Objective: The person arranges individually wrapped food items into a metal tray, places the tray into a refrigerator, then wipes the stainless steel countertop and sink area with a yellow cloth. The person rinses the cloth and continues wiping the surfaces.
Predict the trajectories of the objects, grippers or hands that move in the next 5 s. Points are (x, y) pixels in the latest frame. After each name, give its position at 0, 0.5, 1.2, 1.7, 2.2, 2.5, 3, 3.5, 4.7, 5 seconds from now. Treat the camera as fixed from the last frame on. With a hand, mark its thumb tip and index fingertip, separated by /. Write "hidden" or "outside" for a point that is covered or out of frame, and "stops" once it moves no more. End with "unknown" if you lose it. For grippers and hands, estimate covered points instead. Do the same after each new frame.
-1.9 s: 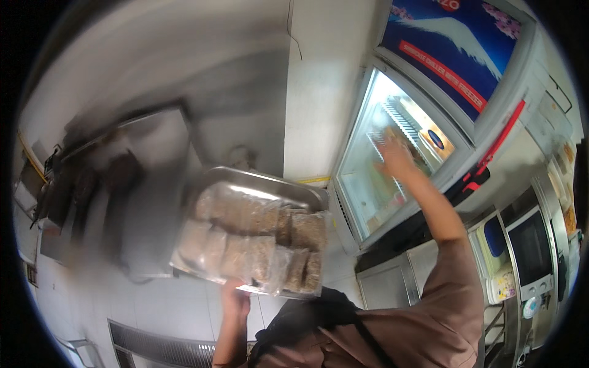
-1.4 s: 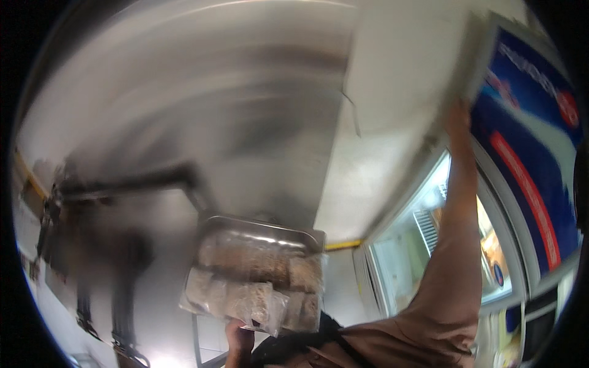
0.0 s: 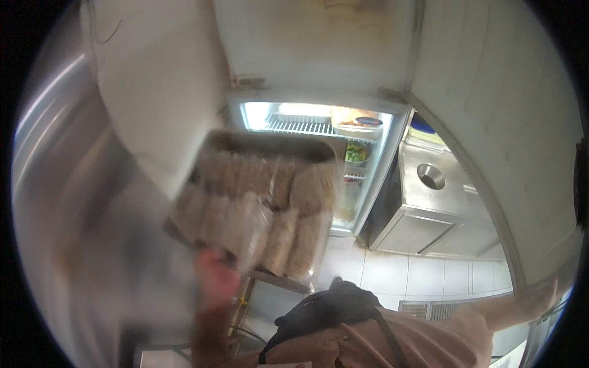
metal tray of wrapped food: (256, 208) (314, 53) (332, 41) (337, 45) (339, 42) (339, 42) hidden hidden hidden hidden
freezer door with blue mountain print: (502, 129) (488, 109) (478, 94) (488, 94) (491, 133) (475, 150) (282, 59) (286, 32) (344, 21) (344, 21)
left hand: (211, 252)/(217, 236) (288, 53)/(285, 64) (340, 50)/(334, 36) (348, 51)/(343, 41) (337, 111)/(338, 87) (272, 158)/(270, 129) (194, 157)/(204, 99) (211, 81)/(205, 72) (270, 44)/(242, 39) (287, 44)/(263, 34)
right hand: (514, 292)/(529, 254) (527, 223)/(531, 194) (497, 191)/(499, 161) (473, 184)/(482, 148) (383, 264)/(443, 195) (276, 339)/(335, 286) (257, 344)/(269, 278) (302, 263)/(360, 182) (505, 248)/(523, 229) (531, 264)/(542, 251)

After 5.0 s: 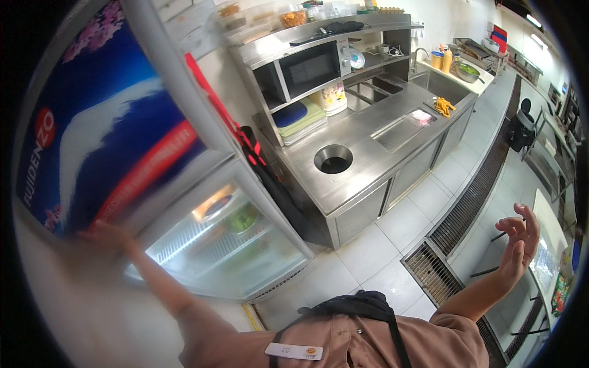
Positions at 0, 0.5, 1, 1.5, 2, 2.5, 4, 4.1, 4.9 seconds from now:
clear plastic bag with pink print: (421, 116) (421, 116) (421, 116) (421, 116) (418, 106) (444, 105) (442, 101) stops
left hand: (99, 221)/(78, 230) (190, 205)/(157, 206) (393, 184)/(397, 170) (420, 135)/(419, 128) (414, 113)/(411, 114) (428, 116)/(427, 117) (442, 116)/(445, 115) (443, 118)/(445, 117) (420, 125)/(421, 122)
right hand: (521, 245)/(525, 207) (470, 214)/(466, 199) (432, 213)/(431, 211) (444, 273)/(444, 277) (479, 142)/(478, 139) (446, 109)/(445, 108) (447, 108)/(438, 100) stops

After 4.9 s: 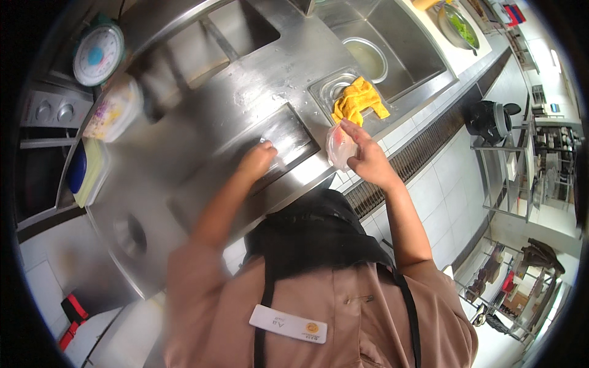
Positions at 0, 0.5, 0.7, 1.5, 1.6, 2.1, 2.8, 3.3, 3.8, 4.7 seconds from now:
clear plastic bag with pink print: (340, 147) (345, 149) (352, 154) (477, 235) (480, 240) (499, 250) (501, 231) (506, 247) hidden hidden
left hand: (275, 155)/(282, 145) (333, 161)/(342, 153) (334, 175)/(341, 169) (455, 240)/(458, 238) (459, 239)/(462, 238) (493, 243)/(492, 244) (501, 229)/(500, 229) (506, 246)/(506, 247) (489, 248)/(487, 247) (471, 251)/(468, 253)
right hand: (355, 160)/(344, 125) (336, 171)/(338, 138) (347, 181)/(346, 152) (469, 237)/(480, 228) (473, 244)/(483, 236) (493, 256)/(497, 256) (472, 273)/(470, 274) (473, 259)/(471, 258) (487, 256)/(484, 256) (483, 192)/(478, 189)

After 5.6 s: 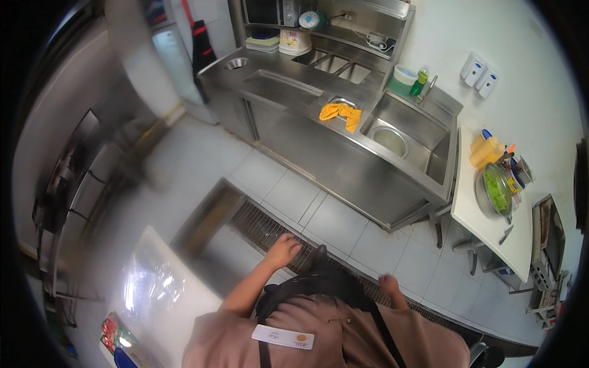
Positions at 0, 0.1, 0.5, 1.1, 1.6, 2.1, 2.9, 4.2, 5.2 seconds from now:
yellow cloth: (341, 114) (341, 114) (340, 113) (296, 55) (266, 45) (268, 59) (296, 71) (319, 80) (367, 102)
left hand: (299, 248)/(298, 245) (282, 233)/(281, 230) (262, 162)/(262, 162) (303, 50)/(305, 48) (254, 61)/(258, 58) (277, 62)/(272, 58) (294, 74)/(296, 68) (314, 91)/(319, 90) (367, 112)/(375, 110)
right hand: (380, 276)/(382, 280) (374, 230)/(379, 233) (331, 123)/(330, 121) (305, 46)/(308, 44) (278, 57)/(279, 51) (345, 128)/(355, 127) (354, 133)/(367, 141) (352, 134)/(364, 140) (350, 132)/(362, 137)

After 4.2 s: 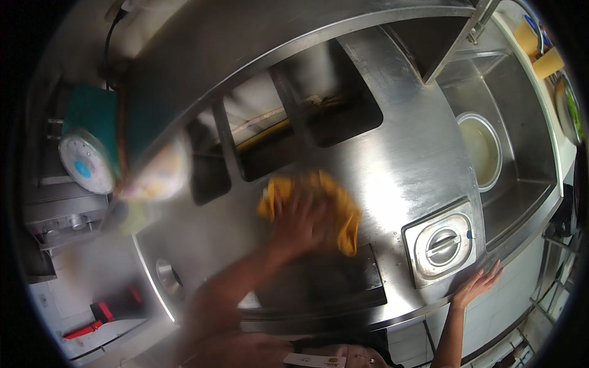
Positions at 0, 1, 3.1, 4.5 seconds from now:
yellow cloth: (311, 208) (451, 161) (208, 280) (200, 273)
left hand: (323, 225)/(320, 202) (466, 185)/(467, 155) (207, 280)/(194, 269) (210, 284)/(199, 268)
right hand: (482, 272)/(499, 261) (477, 267)/(494, 257) (230, 295)/(231, 279) (204, 276)/(208, 259)

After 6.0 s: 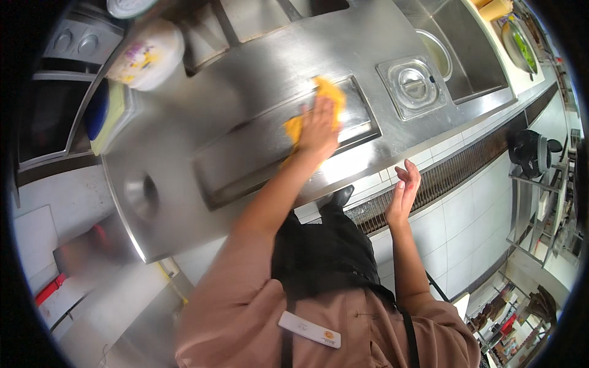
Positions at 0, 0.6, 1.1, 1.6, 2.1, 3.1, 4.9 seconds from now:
yellow cloth: (318, 112) (228, 191) (247, 209) (151, 238) (340, 159) (493, 91) (481, 50)
left hand: (340, 123)/(328, 101) (248, 191)/(241, 187) (255, 231)/(255, 218) (170, 242)/(161, 230) (355, 185)/(370, 165) (507, 108)/(506, 97) outside/(438, 1)
right hand: (402, 181)/(408, 161) (388, 176)/(394, 155) (275, 177)/(282, 153) (306, 223)/(305, 206) (411, 251)/(420, 242) (517, 171)/(517, 168) (484, 57)/(482, 51)

